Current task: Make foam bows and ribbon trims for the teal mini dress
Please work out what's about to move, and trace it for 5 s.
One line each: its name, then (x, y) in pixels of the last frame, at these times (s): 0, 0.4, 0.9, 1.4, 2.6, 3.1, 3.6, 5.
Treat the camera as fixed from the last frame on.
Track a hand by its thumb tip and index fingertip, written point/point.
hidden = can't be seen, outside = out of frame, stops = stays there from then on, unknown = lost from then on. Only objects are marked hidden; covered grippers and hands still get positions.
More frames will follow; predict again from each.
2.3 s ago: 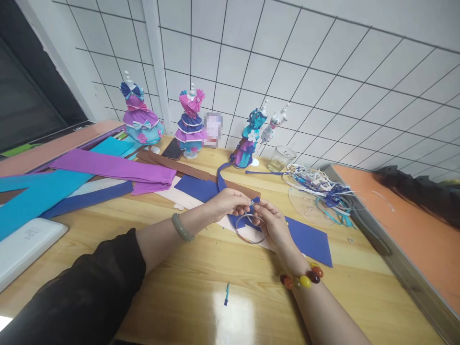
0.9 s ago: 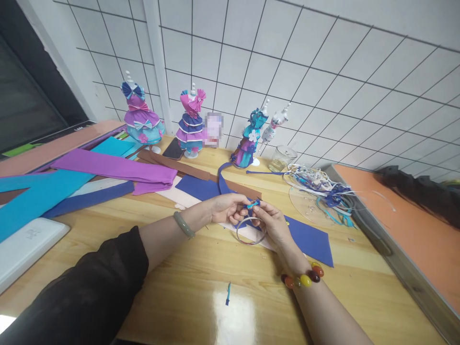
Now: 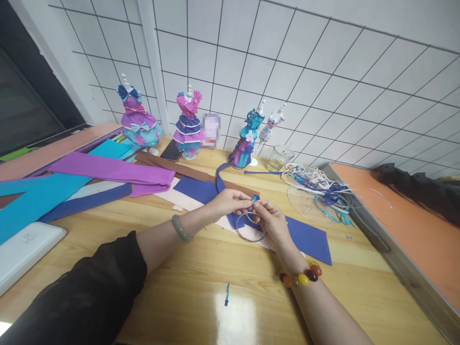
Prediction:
small blue and teal foam bow: (255, 199) (253, 201) (252, 201) (254, 200) (251, 199) (249, 200) (246, 198) (251, 212)
thin roll of double-sided tape: (251, 227) (250, 227) (249, 227) (250, 226) (246, 226) (246, 229) (242, 224) (242, 240)
yellow and black thread snips: (285, 222) (285, 222) (285, 222) (285, 222) (285, 222) (285, 222) (269, 210) (262, 220)
left hand: (255, 205)/(254, 204) (250, 207)/(250, 207) (249, 205)/(248, 208) (249, 205)/(250, 204) (248, 202)/(248, 202) (248, 200)/(246, 202) (248, 198)/(243, 199) (252, 216)/(250, 216)
right hand: (256, 204)/(255, 206) (254, 205)/(253, 206) (253, 207)/(251, 205) (255, 205)/(254, 207) (251, 208)/(248, 201) (249, 209)/(248, 200) (275, 206)/(274, 204) (264, 224)/(260, 229)

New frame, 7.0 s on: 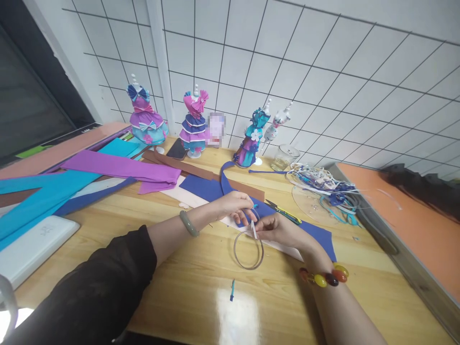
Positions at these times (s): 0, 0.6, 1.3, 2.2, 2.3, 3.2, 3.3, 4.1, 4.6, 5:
small blue and teal foam bow: (254, 206) (255, 202) (262, 207) (262, 204) (261, 202) stops
thin roll of double-sided tape: (249, 249) (253, 261) stops
left hand: (255, 207)/(253, 207) (255, 202)/(252, 203) (260, 207)/(258, 210) (258, 205)/(258, 209) (259, 201)/(258, 206) (256, 205)/(260, 207) (256, 205)/(261, 206) (258, 206)/(262, 204) (261, 207)/(259, 201) (258, 202)/(255, 200)
right hand: (254, 236)/(254, 238) (253, 233)/(250, 235) (260, 213)/(258, 213) (261, 211)/(259, 210) (261, 211)/(259, 210) (263, 203)/(259, 211) stops

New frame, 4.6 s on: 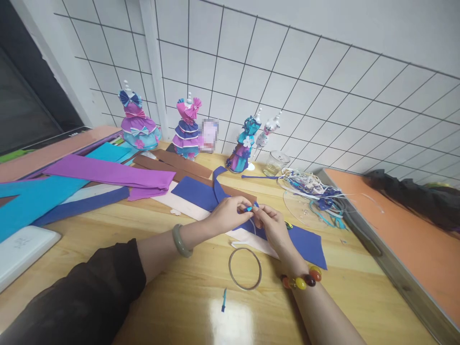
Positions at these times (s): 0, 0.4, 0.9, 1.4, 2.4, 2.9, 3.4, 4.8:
left hand: (252, 213)/(251, 207) (250, 208)/(247, 206) (245, 207)/(248, 207) (252, 210)/(248, 204) (249, 206)/(248, 205) (249, 208)/(248, 200) stops
right hand: (256, 208)/(254, 216) (256, 207)/(252, 214) (259, 205)/(251, 205) (256, 207)/(254, 205) (254, 207)/(249, 208) (252, 209)/(247, 207) stops

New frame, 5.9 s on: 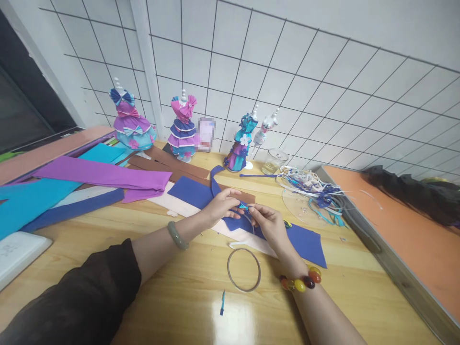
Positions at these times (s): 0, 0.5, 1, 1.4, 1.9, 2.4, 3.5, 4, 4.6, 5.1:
left hand: (242, 203)/(242, 195) (245, 206)/(242, 195) (247, 208)/(244, 201) (247, 209)/(245, 212) (245, 201)/(246, 208) (250, 210)/(246, 211) (244, 207)/(242, 209) (246, 205)/(243, 208) (249, 208)/(245, 210) (248, 217)/(244, 210)
right hand: (251, 209)/(246, 208) (251, 209)/(245, 206) (251, 209)/(247, 205) (248, 211)/(246, 201) (252, 209)/(249, 199) stops

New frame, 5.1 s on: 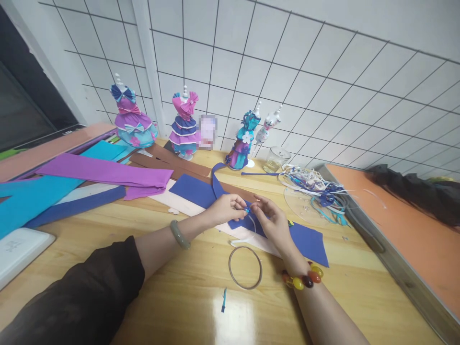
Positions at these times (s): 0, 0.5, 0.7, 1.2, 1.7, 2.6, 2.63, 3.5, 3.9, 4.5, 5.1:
left hand: (250, 215)/(246, 208) (249, 211)/(244, 203) (249, 211)/(244, 203) (248, 207)/(245, 205) (248, 208)/(246, 206) (247, 204)/(248, 209) (247, 204)/(248, 209) (253, 207)/(247, 216) (251, 208)/(249, 212) (249, 208)/(244, 190) (243, 208)/(247, 190)

